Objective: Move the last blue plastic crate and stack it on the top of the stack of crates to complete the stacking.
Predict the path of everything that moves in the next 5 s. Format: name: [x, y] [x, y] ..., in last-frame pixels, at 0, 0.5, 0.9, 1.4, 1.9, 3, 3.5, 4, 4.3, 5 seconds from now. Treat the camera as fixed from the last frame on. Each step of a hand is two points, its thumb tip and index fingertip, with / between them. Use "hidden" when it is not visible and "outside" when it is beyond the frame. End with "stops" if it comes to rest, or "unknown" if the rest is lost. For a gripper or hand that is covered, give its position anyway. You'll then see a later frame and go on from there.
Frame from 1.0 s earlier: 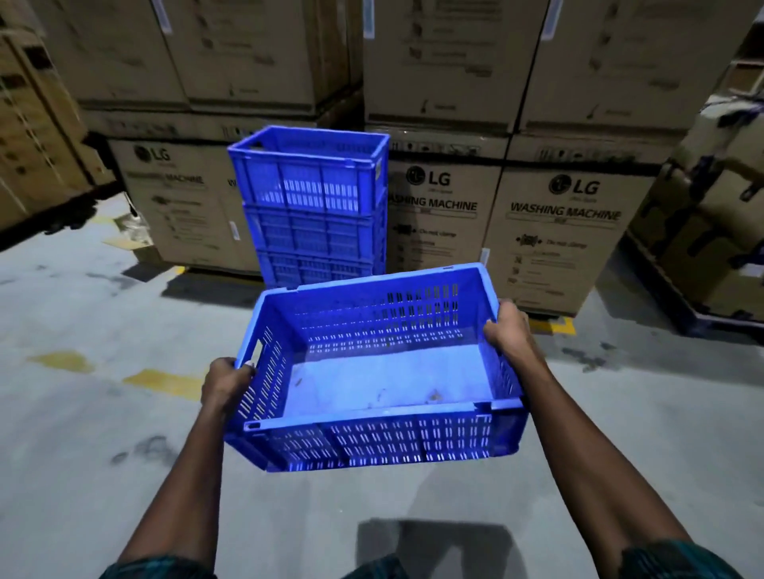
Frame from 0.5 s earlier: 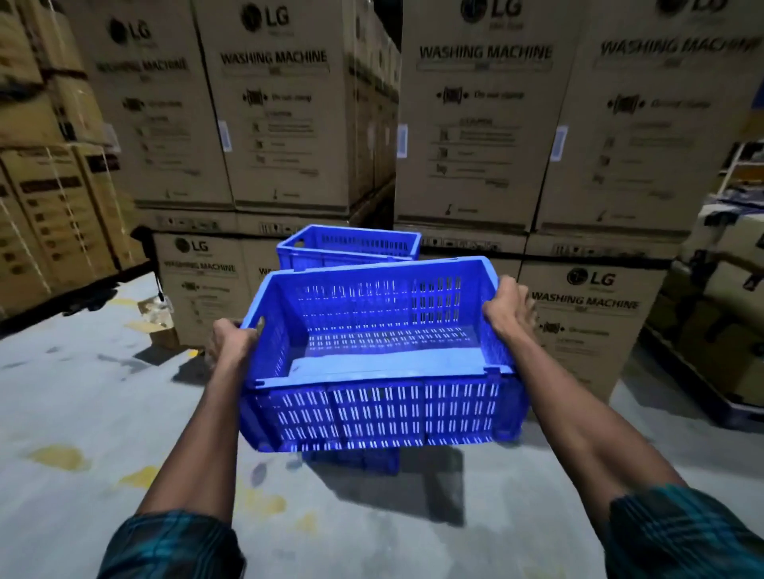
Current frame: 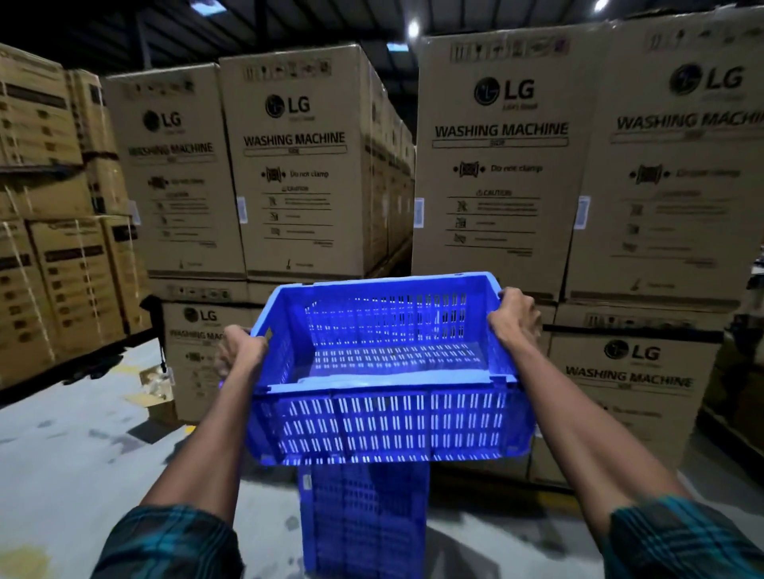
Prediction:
blue plastic crate: [384, 370] [367, 320] [359, 293] [367, 283] [371, 294] [371, 296] [371, 295] [368, 292] [357, 284] [361, 288]
left hand: [265, 340]/[259, 335] [275, 278]/[268, 275] [279, 254]/[275, 251] [300, 247]/[298, 246] [308, 260]/[308, 258] [310, 257]/[307, 256] [307, 257]/[307, 256] [308, 254]/[304, 258] [307, 266]/[280, 253] [312, 319]/[283, 312]
right hand: [508, 310]/[499, 303] [477, 273]/[472, 271] [449, 252]/[448, 246] [446, 245]/[447, 241] [444, 262]/[434, 257] [441, 265]/[440, 267] [440, 262]/[433, 259] [425, 263]/[433, 262] [416, 268]/[425, 256] [412, 327]/[419, 331]

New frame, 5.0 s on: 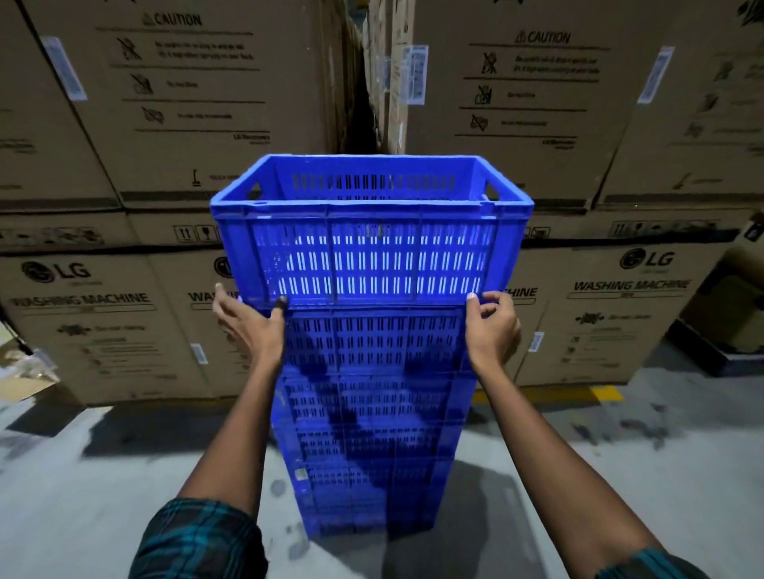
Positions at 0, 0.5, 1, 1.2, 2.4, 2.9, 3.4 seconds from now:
left hand: [287, 295]/[226, 289] [270, 295]/[240, 292] [260, 298]/[242, 296] [261, 301]/[241, 298] [258, 306]/[239, 298] [292, 319]/[252, 313] [327, 342]/[309, 311]
right hand: [477, 297]/[487, 301] [469, 301]/[483, 310] [463, 302]/[490, 302] [465, 304]/[485, 298] [471, 297]/[491, 291] [440, 316]/[473, 312] [414, 334]/[425, 311]

